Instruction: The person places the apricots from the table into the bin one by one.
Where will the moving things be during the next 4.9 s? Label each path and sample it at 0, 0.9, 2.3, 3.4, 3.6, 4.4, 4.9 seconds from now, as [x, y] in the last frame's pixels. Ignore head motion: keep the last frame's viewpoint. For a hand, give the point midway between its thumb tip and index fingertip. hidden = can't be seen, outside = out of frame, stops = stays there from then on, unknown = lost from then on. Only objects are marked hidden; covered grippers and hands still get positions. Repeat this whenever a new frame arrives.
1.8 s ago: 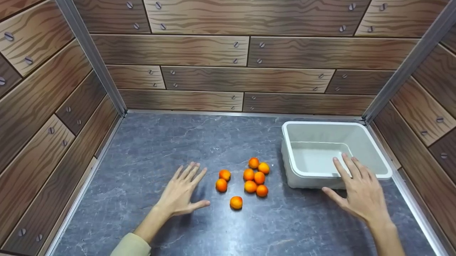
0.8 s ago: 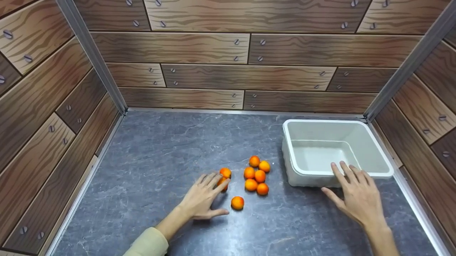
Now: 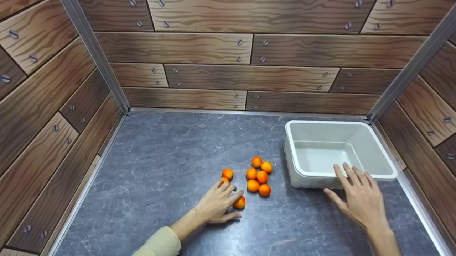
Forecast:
orange apricot: [240, 203] [241, 203] [267, 175] [298, 152] [302, 155] [314, 159] [312, 163]
left hand: [249, 204] [250, 203] [274, 177] [304, 156] [308, 157] [321, 162] [318, 160]

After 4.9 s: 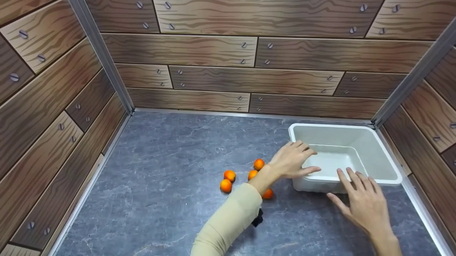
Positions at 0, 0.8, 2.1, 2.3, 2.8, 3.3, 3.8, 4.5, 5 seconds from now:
left hand: [321, 164] [311, 163] [261, 172] [255, 174] [243, 182] [237, 189] [234, 191] stops

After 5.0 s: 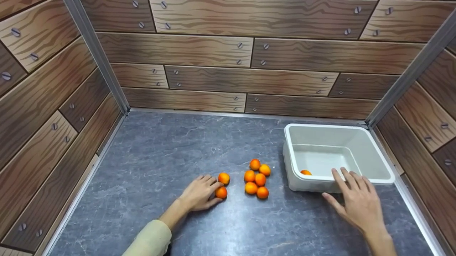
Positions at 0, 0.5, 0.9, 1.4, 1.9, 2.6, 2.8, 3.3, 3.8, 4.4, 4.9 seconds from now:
orange apricot: [221, 193] [221, 193] [222, 193] [236, 188] [252, 180] [275, 166] [281, 162] [297, 157] [307, 158] [311, 160] hidden
left hand: [230, 193] [229, 194] [230, 194] [244, 189] [259, 181] [281, 168] [287, 165] [301, 159] [311, 160] [315, 162] [317, 162]

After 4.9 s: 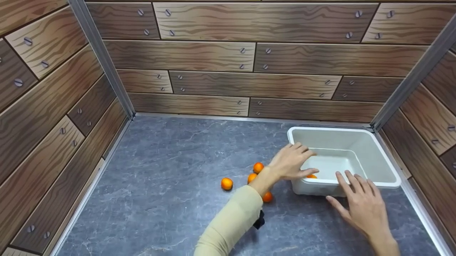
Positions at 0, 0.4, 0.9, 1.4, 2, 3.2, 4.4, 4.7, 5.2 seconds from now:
orange apricot: [227, 183] [227, 183] [227, 183] [227, 183] [227, 183] [227, 183] [229, 181] [235, 178] [243, 173]
left hand: [320, 165] [319, 165] [309, 165] [293, 167] [268, 172] [239, 187] [236, 183] [242, 181] [250, 176]

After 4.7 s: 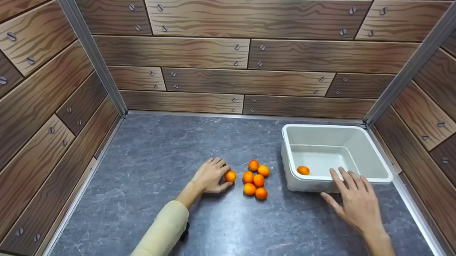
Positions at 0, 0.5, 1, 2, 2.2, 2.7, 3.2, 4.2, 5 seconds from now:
orange apricot: [230, 176] [238, 170] [245, 166] [274, 156] [279, 156] [292, 157] [302, 157] hidden hidden
left hand: [237, 178] [245, 174] [252, 169] [280, 160] [285, 160] [297, 161] [305, 161] [310, 163] [302, 163]

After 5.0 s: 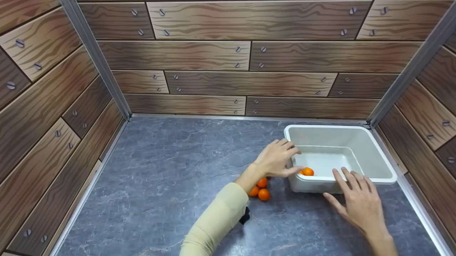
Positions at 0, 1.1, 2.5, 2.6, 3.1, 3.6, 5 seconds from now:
left hand: [305, 163] [293, 166] [264, 182] [263, 185] [260, 195] stops

